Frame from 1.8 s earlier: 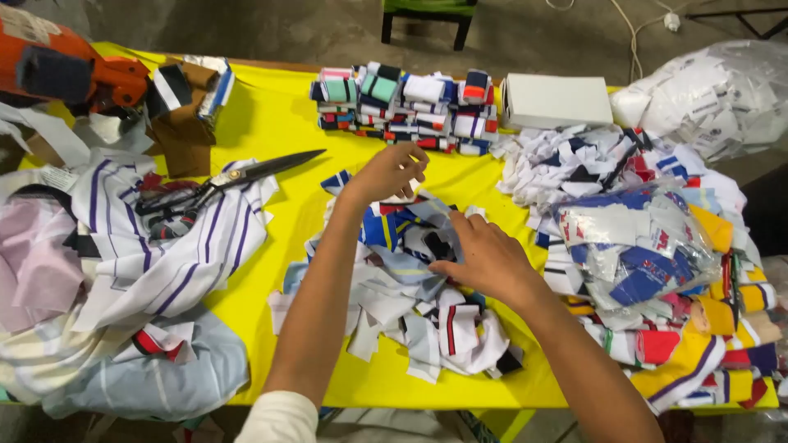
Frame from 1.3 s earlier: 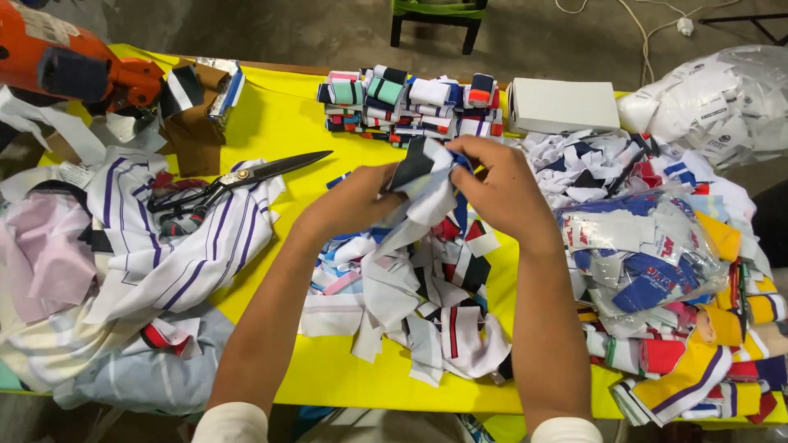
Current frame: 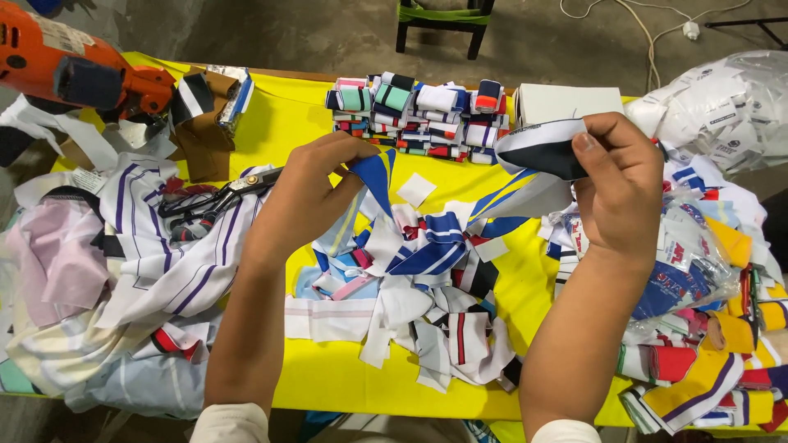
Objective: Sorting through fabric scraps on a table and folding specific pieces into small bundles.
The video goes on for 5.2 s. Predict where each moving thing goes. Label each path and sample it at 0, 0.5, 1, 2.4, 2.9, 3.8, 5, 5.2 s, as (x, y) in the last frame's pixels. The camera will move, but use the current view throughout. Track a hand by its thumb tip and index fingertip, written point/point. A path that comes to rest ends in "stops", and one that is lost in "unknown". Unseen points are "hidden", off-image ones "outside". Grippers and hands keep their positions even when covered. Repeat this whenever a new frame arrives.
blue fabric strip with yellow stripe: (373, 178) (387, 181) (482, 145) (479, 172) (428, 221) hidden hidden hidden
bunch of black, white and blue fabric scraps: (537, 158) (459, 257) (459, 257) (459, 257) (459, 257) (459, 257) hidden hidden
left hand: (366, 178)/(379, 154) (385, 169)/(396, 157) (403, 200)/(404, 171) (444, 242)/(428, 241) (431, 204)/(433, 200) (386, 219)/(394, 198) (357, 236)/(344, 213) (367, 256)/(438, 283)
right hand: (579, 134)/(576, 133) (464, 171)/(472, 133) (542, 131)/(532, 147) (484, 180)/(481, 119) (450, 206)/(443, 189) (414, 239)/(396, 172) (376, 260)/(341, 197) (372, 273)/(343, 213)

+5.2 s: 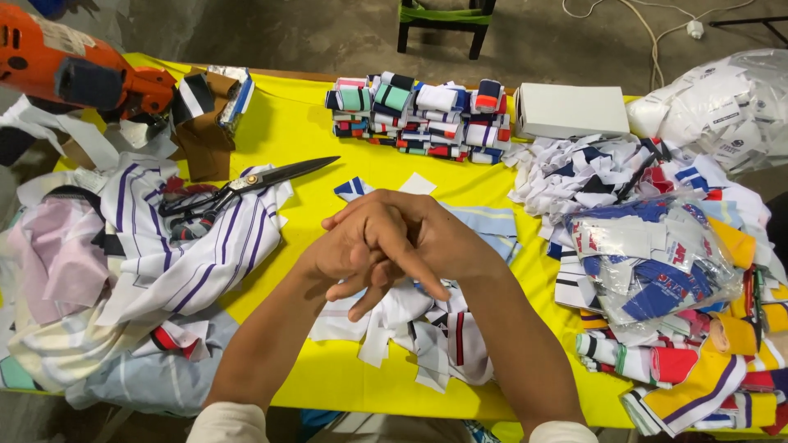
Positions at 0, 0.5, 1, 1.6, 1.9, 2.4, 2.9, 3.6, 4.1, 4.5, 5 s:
blue fabric strip with yellow stripe: hidden hidden hidden (413, 232) (413, 232) (413, 232) (413, 232) (413, 232) (413, 232) (407, 232) (433, 213)
left hand: (359, 261)/(432, 287) (351, 195)/(416, 252) (344, 168)/(425, 160) (411, 185)/(418, 159) (448, 218)/(451, 195) (438, 209)/(442, 202) (421, 199)/(430, 197) (430, 205)/(470, 205) (359, 174)/(378, 157) (377, 175)/(400, 157) (436, 206)/(444, 184)
right hand: (365, 278)/(336, 218) (387, 260)/(343, 215) (388, 203)/(381, 196) (399, 182)/(397, 145) (466, 194)/(395, 172) (454, 215)/(387, 194) (422, 233)/(375, 206) (394, 257)/(372, 232) (449, 183)/(467, 175) (413, 246)/(408, 229) (463, 196)/(451, 193)

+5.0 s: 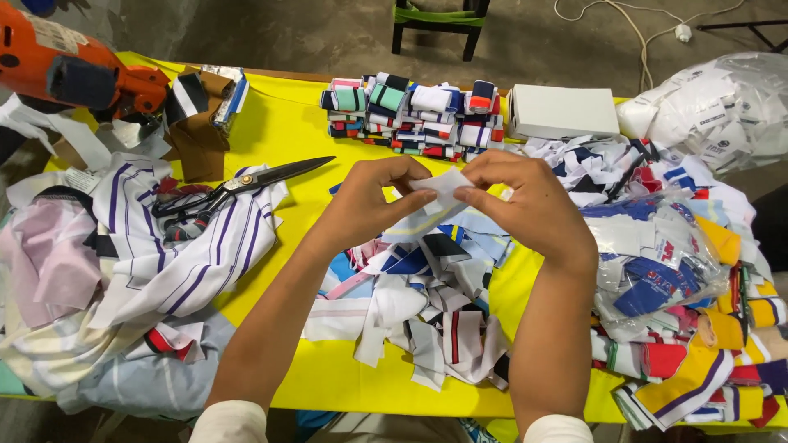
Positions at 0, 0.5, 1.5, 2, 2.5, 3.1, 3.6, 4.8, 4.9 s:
blue fabric strip with yellow stripe: (431, 207) (458, 208) (449, 199) (449, 186) (437, 182) (442, 182) (445, 176) (445, 197) (451, 182)
left hand: (433, 201)/(441, 179) (466, 193)/(477, 170) (446, 182)/(452, 171) (443, 174)/(449, 159) (446, 170)/(447, 156) (449, 172)/(443, 159) (448, 166)/(442, 149) (444, 186)/(460, 162) (453, 187)/(457, 146)
right hand: (460, 191)/(448, 189) (477, 194)/(460, 193) (474, 170)/(461, 173) (471, 165)/(463, 160) (451, 175)/(451, 166) (468, 164)/(454, 161) (454, 174)/(445, 158) (465, 180)/(459, 163) (458, 175)/(459, 158)

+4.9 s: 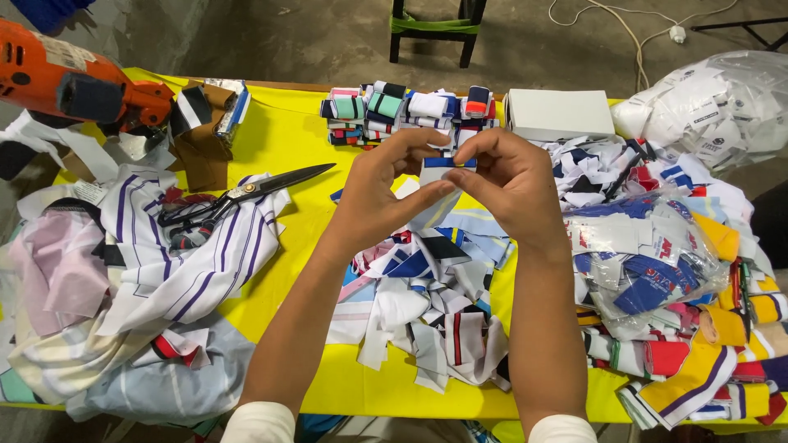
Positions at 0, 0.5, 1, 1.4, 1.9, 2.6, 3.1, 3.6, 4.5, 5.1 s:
blue fabric strip with yellow stripe: (443, 182) (440, 163) (441, 189) (443, 174) (437, 162) (439, 185) (440, 172) (320, 123) (366, 155) (447, 167)
left hand: (447, 187)/(450, 148) (434, 170)/(435, 148) (427, 175)/(439, 166) (430, 173)/(442, 145) (426, 161)/(431, 141) (419, 170)/(438, 160) (434, 169)/(438, 149) (255, 87)/(258, 87) (358, 141)/(363, 127) (434, 181)/(443, 155)
right hand: (452, 176)/(453, 159) (446, 170)/(442, 154) (483, 174)/(460, 167) (454, 172)/(456, 157) (449, 164)/(443, 150) (479, 160)/(453, 158) (440, 173)/(440, 143) (430, 195)/(434, 192) (496, 163)/(497, 134) (461, 174)/(454, 154)

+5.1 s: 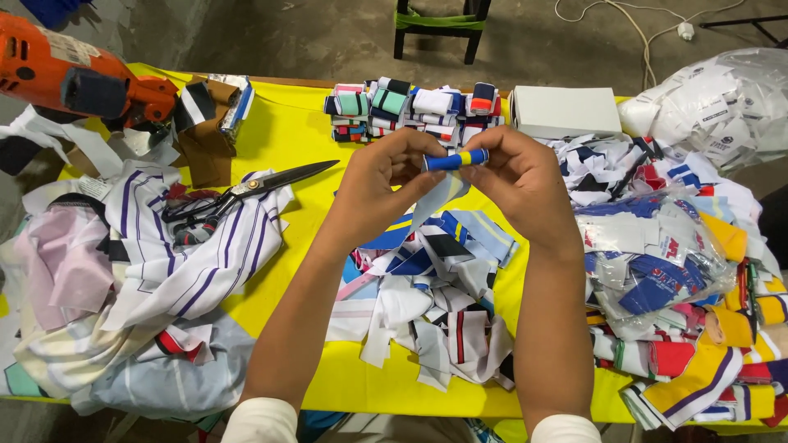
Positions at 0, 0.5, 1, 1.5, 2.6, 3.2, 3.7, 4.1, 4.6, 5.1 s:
blue fabric strip with yellow stripe: (452, 164) (443, 184) (437, 155) (436, 162) (616, 135) (449, 167) (449, 185) (448, 182) (446, 167) (455, 163)
left hand: (439, 178)/(447, 151) (417, 175)/(442, 167) (436, 157)/(437, 135) (443, 167)/(447, 140) (420, 214)/(422, 176) (444, 167)/(444, 144) (428, 171)/(443, 158) (418, 161)/(447, 144) (438, 163)/(445, 140) (437, 161)/(442, 142)
right hand: (466, 171)/(459, 150) (480, 179)/(467, 170) (456, 170)/(467, 99) (450, 170)/(451, 99) (650, 117)/(666, 112) (468, 163)/(459, 147) (488, 164)/(471, 154) (472, 168)/(471, 157) (457, 163)/(452, 150) (459, 167)/(456, 152)

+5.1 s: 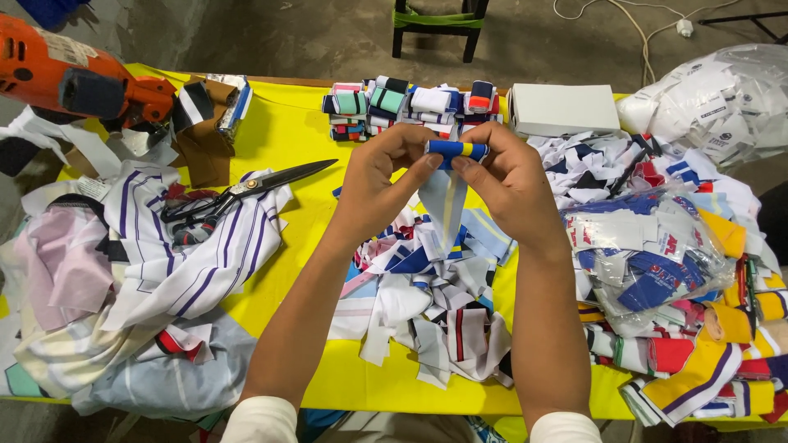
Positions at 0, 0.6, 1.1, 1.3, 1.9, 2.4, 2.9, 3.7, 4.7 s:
blue fabric strip with yellow stripe: (452, 162) (449, 182) (450, 179) (448, 167) (443, 161) (440, 161) (359, 125) (273, 102) (531, 134)
left hand: (434, 160)/(439, 141) (432, 171)/(443, 152) (434, 170)/(451, 144) (440, 168)/(444, 146) (437, 161)/(438, 137) (440, 161)/(444, 137) (336, 103)/(334, 96) (258, 93)/(257, 85) (436, 194)/(435, 165)
right hand: (456, 166)/(453, 151) (471, 175)/(458, 160) (460, 176)/(469, 161) (458, 164)/(468, 144) (455, 162)/(455, 145) (462, 152)/(453, 108) (392, 197)/(385, 189) (468, 163)/(465, 152) (607, 105)/(616, 101)

